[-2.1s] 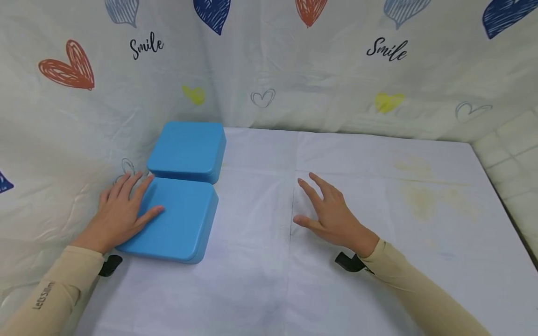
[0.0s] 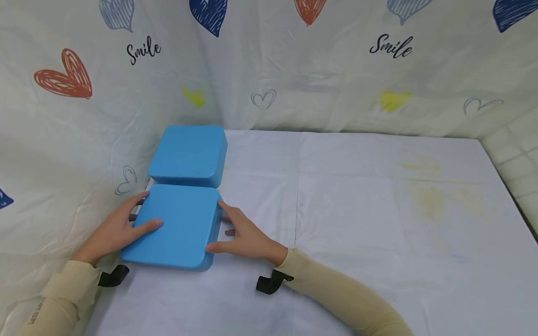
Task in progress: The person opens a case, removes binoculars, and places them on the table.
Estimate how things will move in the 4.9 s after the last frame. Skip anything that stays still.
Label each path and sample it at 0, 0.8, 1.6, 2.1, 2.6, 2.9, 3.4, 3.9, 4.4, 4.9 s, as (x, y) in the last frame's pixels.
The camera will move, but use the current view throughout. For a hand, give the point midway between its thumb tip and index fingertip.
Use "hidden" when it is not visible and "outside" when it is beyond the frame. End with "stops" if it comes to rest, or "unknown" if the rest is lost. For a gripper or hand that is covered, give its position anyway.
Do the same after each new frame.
blue case lid: (173, 225) (183, 227) (202, 225) (211, 225) (219, 224) (223, 224) (233, 223) (241, 222) (244, 221) (244, 217)
blue case base: (177, 233) (186, 235) (204, 234) (213, 233) (221, 233) (225, 233) (235, 232) (243, 231) (246, 230) (246, 226)
left hand: (159, 207) (165, 214) (181, 215) (189, 215) (196, 214) (200, 214) (209, 212) (217, 211) unknown
right hand: (219, 222) (228, 221) (246, 219) (255, 217) (262, 217) (267, 218) (277, 216) (285, 216) (286, 215) (286, 211)

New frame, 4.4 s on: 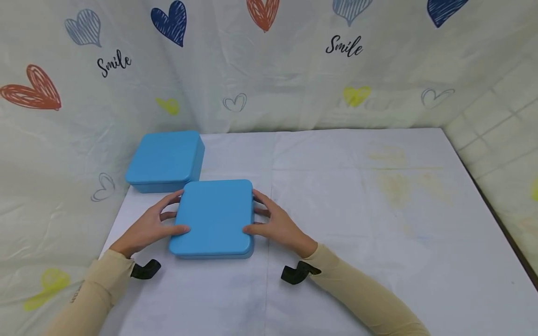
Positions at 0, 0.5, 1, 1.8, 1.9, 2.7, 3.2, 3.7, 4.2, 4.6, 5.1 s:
blue case lid: (214, 217) (216, 214) (217, 213) (219, 211) (225, 210) (240, 206) (253, 203) (264, 200) (276, 199) (287, 198) (299, 195)
blue case base: (216, 225) (217, 222) (219, 221) (221, 220) (226, 218) (241, 214) (254, 212) (264, 208) (276, 207) (287, 206) (298, 203)

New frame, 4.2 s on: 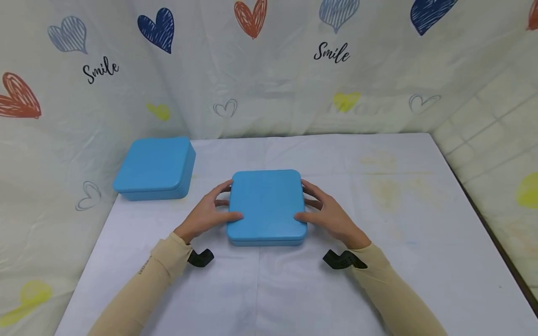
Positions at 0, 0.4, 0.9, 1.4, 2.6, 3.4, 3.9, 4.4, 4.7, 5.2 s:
blue case lid: (266, 204) (277, 204) (290, 200) (301, 198) (318, 189) (323, 187) stops
blue case base: (266, 213) (277, 212) (289, 209) (300, 206) (316, 198) (321, 196) stops
left hand: (244, 197) (254, 196) (266, 193) (276, 191) (294, 182) (299, 179) (297, 180) (293, 182) stops
right hand: (305, 197) (315, 196) (328, 193) (337, 191) (356, 184) (361, 182) stops

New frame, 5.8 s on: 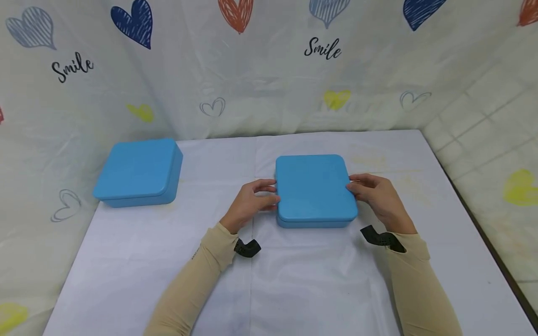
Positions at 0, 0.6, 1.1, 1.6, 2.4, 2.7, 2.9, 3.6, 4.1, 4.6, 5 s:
blue case lid: (314, 187) (315, 189) (316, 189) (316, 189) (318, 190) (317, 190) (317, 189) (317, 186) (316, 180) (315, 172) (313, 166)
left hand: (285, 191) (286, 192) (286, 193) (287, 192) (288, 192) (288, 191) (288, 190) (287, 188) (286, 182) (285, 175) (284, 168)
right hand: (356, 181) (357, 183) (357, 183) (359, 182) (362, 182) (362, 183) (362, 182) (361, 180) (360, 173) (358, 165) (356, 158)

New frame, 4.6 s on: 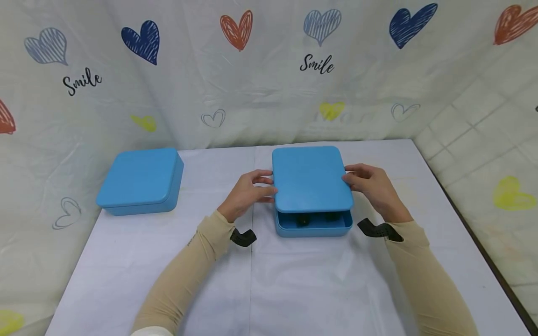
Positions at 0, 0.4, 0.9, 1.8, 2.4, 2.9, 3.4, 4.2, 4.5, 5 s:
blue case lid: (311, 178) (310, 173) (308, 162) (303, 144) (300, 136) (298, 144) (298, 155) (297, 156) stops
left hand: (282, 181) (281, 175) (280, 165) (277, 147) (277, 140) (277, 148) (277, 158) (276, 161) (275, 163) (276, 170)
right hand: (352, 171) (350, 165) (347, 154) (340, 136) (336, 130) (332, 139) (329, 157) (329, 157) stops

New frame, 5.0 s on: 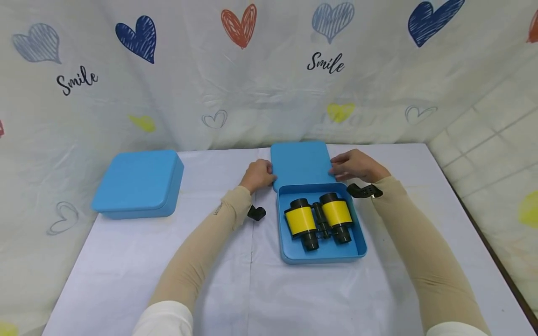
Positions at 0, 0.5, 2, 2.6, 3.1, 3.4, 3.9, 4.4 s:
left hand: (280, 175) (279, 170) (293, 212) (291, 211) (287, 209) (285, 209) stops
right hand: (338, 166) (342, 162) (335, 206) (331, 219) (327, 223) stops

